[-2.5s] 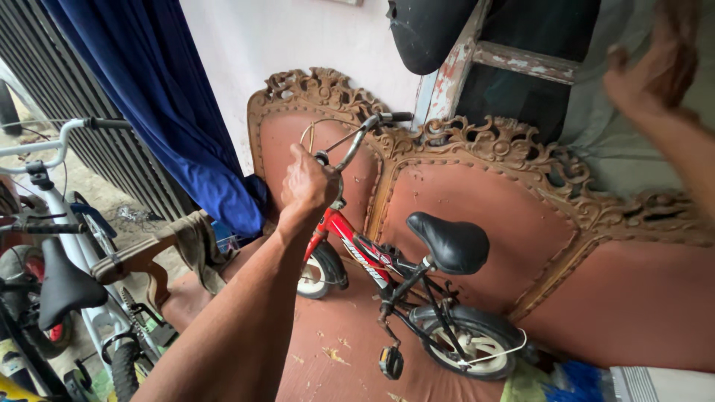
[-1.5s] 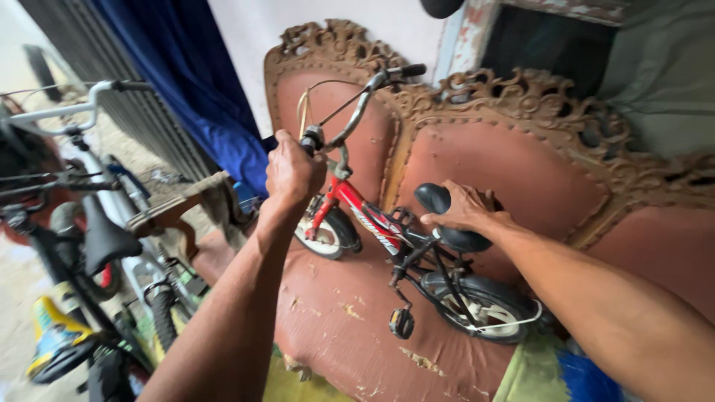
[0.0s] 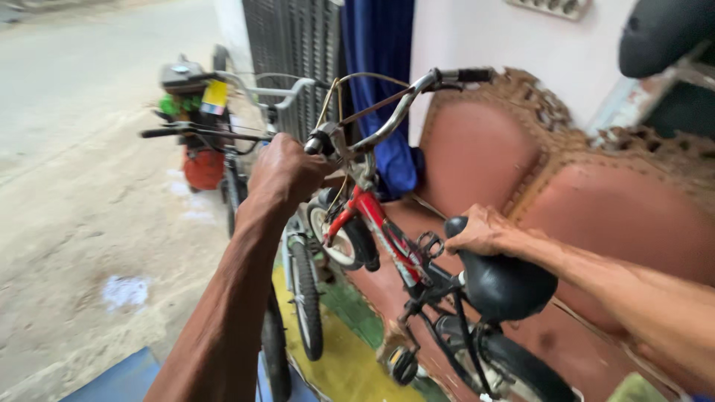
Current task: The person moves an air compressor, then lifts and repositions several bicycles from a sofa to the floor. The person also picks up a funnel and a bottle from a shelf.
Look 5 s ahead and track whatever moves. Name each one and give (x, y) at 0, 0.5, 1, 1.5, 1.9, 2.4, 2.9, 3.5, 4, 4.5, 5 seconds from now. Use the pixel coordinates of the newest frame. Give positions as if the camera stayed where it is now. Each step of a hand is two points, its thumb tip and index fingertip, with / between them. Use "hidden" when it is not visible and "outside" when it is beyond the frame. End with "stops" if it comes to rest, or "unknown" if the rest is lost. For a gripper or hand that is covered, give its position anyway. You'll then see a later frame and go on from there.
small red children's bicycle: (404, 268) (304, 290) (155, 316) (39, 310) (55, 276) (73, 253) (123, 251) (155, 247) (164, 247) (165, 249) (167, 238)
left hand: (340, 167)/(306, 174) (163, 183)/(129, 207) outside outside outside (4, 187)/(3, 190) (73, 196)/(74, 195) (111, 198)/(114, 198) (122, 204)/(123, 206) (129, 206)/(124, 209) (130, 196)/(132, 196)
right hand: (449, 250)/(464, 244) (339, 256)/(368, 240) (200, 284)/(231, 253) (79, 301)/(127, 290) (70, 270)/(109, 267) (86, 259)/(124, 257) (127, 259)/(153, 261) (164, 266)/(190, 268) (178, 269)/(202, 268) (181, 263)/(208, 258) (180, 265)/(211, 253)

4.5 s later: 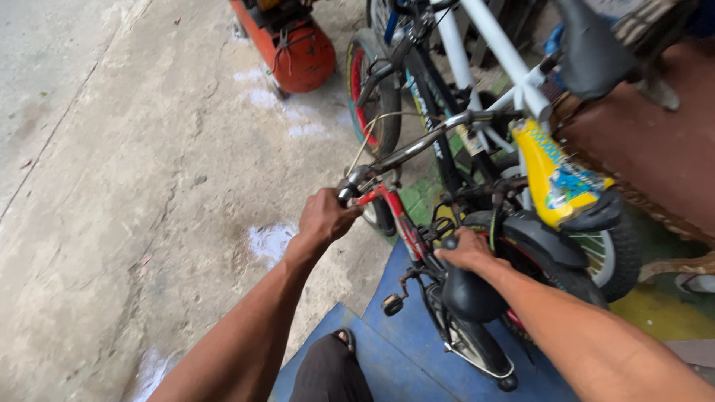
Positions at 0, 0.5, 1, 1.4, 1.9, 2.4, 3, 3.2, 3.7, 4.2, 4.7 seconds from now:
small red children's bicycle: (416, 246) (404, 226) (406, 223) (405, 241) stops
left hand: (360, 207)/(342, 209) (334, 181)/(327, 178) (335, 181)/(309, 174) (336, 159)/(312, 174) outside unknown
right hand: (436, 254)/(459, 231) (444, 260)/(464, 223) (454, 257)/(473, 226) (401, 197)/(407, 171) (11, 297)/(44, 240) outside outside outside outside outside outside

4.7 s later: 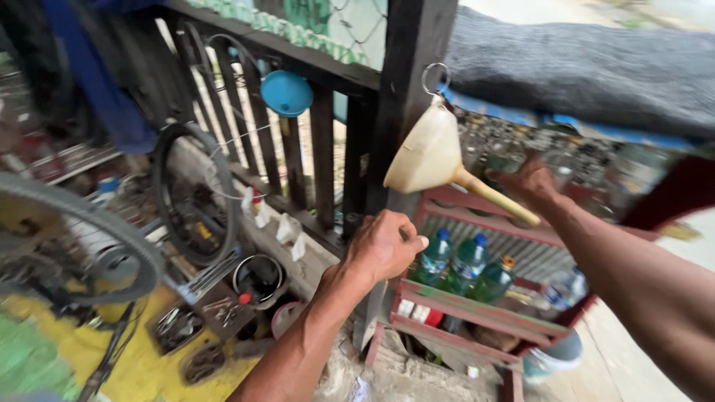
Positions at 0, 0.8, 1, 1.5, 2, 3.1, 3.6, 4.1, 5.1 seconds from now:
corked glass bottle of green liquid: hidden (533, 173) (534, 173) (519, 254) (241, 335) hidden hidden hidden hidden
left hand: (424, 244)/(412, 244) (421, 239)/(411, 240) (421, 237)/(410, 237) (437, 264)/(417, 252) (268, 376)/(213, 282) unknown
right hand: (489, 178)/(522, 158) (512, 169)/(558, 157) (515, 171)/(566, 142) (507, 260)/(541, 216) (229, 357)/(235, 287) unknown

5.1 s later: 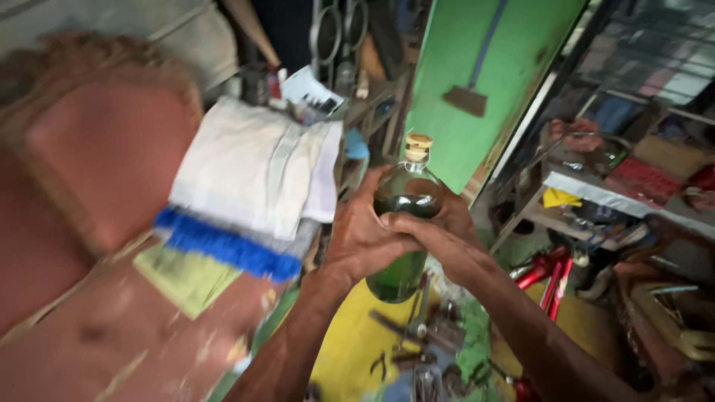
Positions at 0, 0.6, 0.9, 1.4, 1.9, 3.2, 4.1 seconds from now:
corked glass bottle of green liquid: (403, 229) (379, 82) (403, 46) (433, 10) outside outside (388, 8)
left hand: (427, 239)/(395, 166) (388, 88)/(378, 45) (413, 49)/(403, 12) (445, 15)/outside (449, 4)/outside (393, 3)/outside (370, 10)/(374, 1)
right hand: (394, 221)/(399, 190) (373, 76)/(383, 68) (397, 40)/(405, 32) (429, 7)/outside outside (385, 5)/outside (393, 10)/(395, 7)

